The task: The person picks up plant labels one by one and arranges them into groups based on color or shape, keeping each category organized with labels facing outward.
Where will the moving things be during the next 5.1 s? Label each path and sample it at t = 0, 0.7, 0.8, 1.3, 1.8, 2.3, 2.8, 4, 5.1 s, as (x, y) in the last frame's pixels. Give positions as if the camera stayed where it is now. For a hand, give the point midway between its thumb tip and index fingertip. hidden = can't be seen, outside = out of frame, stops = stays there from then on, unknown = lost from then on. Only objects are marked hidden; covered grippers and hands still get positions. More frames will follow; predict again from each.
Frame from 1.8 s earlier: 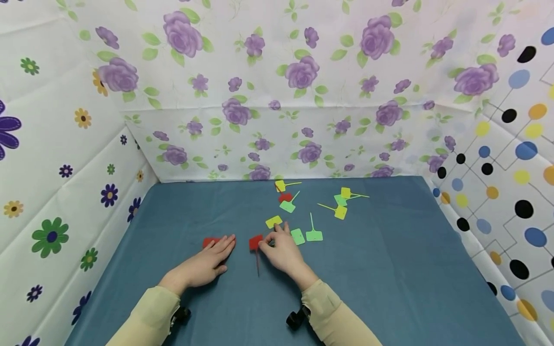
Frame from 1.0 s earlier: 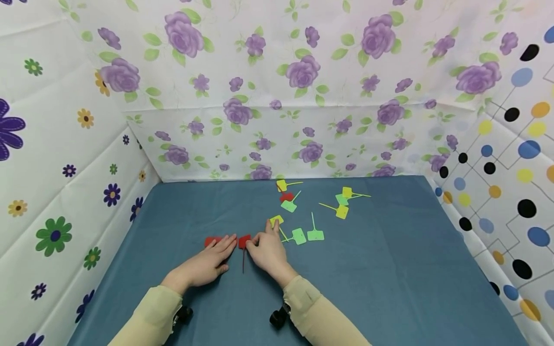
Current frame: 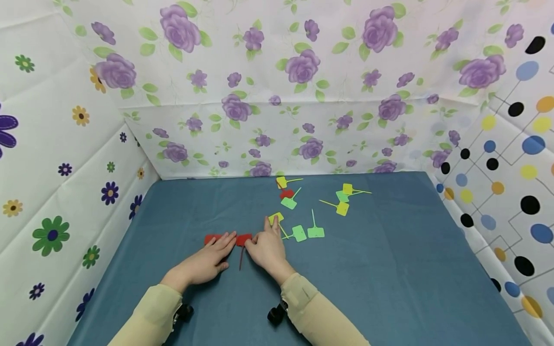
red plant label: (287, 194) (287, 194) (287, 194) (287, 194) (287, 194) (287, 194) (287, 194) (284, 196) (297, 201)
right hand: (248, 243) (251, 241) (250, 240) (253, 236) (256, 229) (256, 207) (273, 204) (280, 198) (290, 196)

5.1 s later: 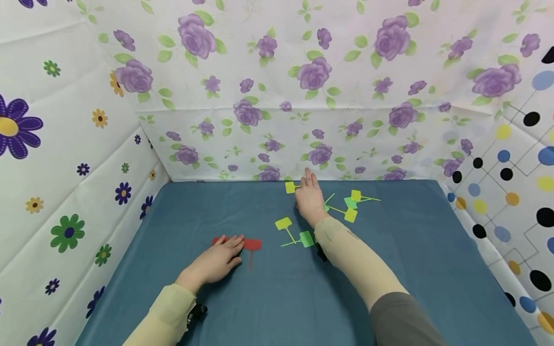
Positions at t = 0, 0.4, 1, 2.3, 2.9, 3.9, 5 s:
red plant label: (306, 206) (311, 208) (308, 214) (287, 226) (277, 235) (274, 243) (270, 244)
right hand: (298, 200) (309, 203) (306, 208) (291, 223) (282, 231) (278, 245) (275, 246)

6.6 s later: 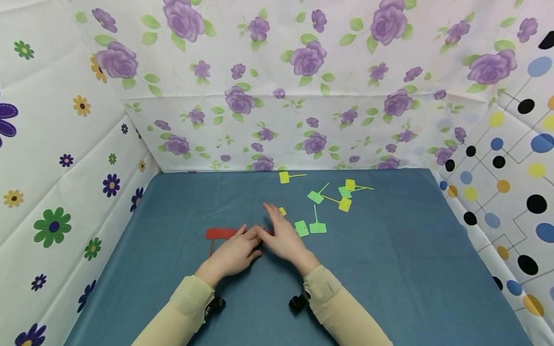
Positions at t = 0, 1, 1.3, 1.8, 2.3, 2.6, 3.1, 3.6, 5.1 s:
yellow plant label: (280, 212) (289, 213) (290, 213) (298, 213) (311, 211) (318, 209) stops
green plant label: (301, 229) (309, 229) (311, 229) (320, 229) (334, 227) (342, 225) (348, 225) hidden hidden
right hand: (259, 213) (268, 226) (270, 226) (279, 225) unknown

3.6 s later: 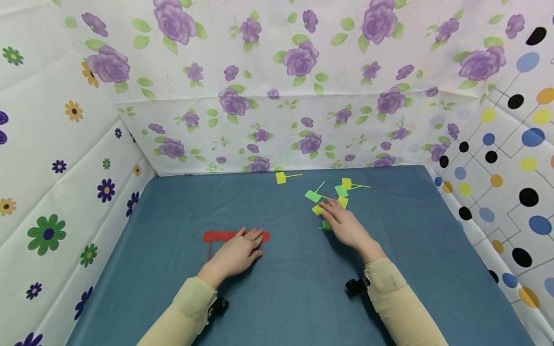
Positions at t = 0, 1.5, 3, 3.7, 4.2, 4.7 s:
yellow plant label: (319, 209) (319, 209) (328, 214) (295, 224) (281, 232) (279, 235)
right hand: (317, 207) (318, 206) (326, 207) (298, 219) (283, 227) (280, 230)

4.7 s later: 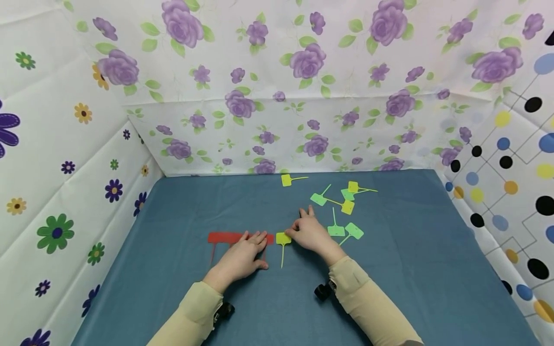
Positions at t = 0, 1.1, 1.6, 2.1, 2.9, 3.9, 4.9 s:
right hand: (285, 233) (286, 235) (284, 234) (286, 233) (288, 233) (285, 183) (286, 180)

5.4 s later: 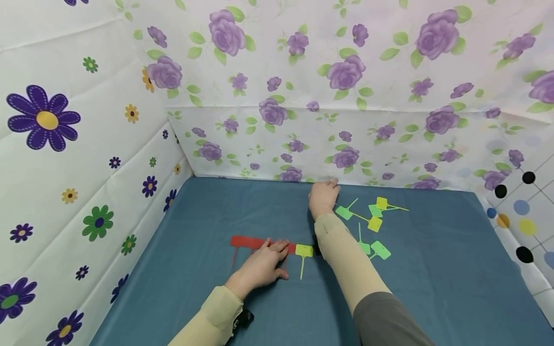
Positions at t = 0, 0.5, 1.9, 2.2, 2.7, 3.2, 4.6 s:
yellow plant label: hidden hidden (326, 217) (329, 222) (332, 240) (329, 250) (323, 256)
right hand: (312, 191) (313, 191) (329, 212) (330, 220) (337, 236) (334, 246) (327, 252)

